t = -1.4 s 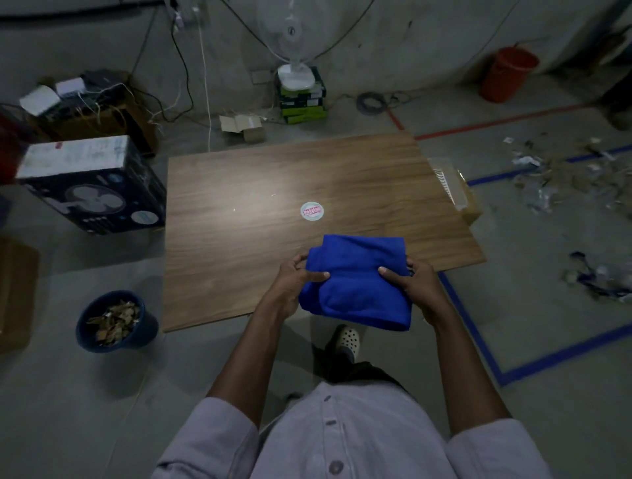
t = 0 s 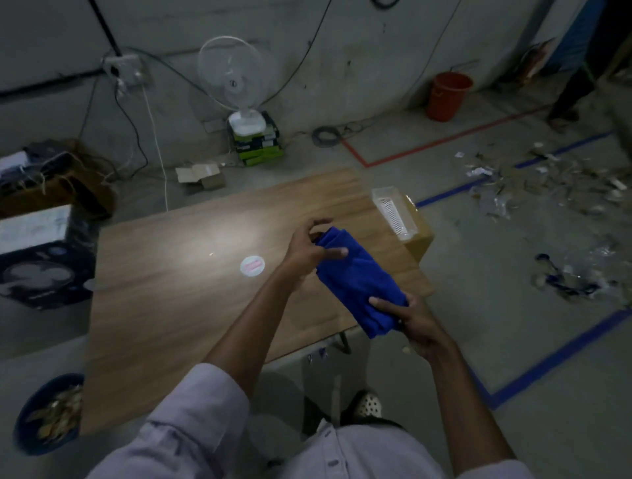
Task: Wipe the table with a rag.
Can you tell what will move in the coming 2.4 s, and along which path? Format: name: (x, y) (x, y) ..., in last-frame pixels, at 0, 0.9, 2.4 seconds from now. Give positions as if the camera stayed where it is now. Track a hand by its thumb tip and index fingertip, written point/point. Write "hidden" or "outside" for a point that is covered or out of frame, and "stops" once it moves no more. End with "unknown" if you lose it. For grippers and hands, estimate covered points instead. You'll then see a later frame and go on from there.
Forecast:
folded blue rag: (359, 281) (401, 208) (391, 204)
left hand: (347, 248)/(331, 222) (391, 203)/(384, 195) (404, 220)/(395, 204)
right hand: (369, 304)/(370, 291) (417, 233)/(419, 231) (406, 221)/(406, 219)

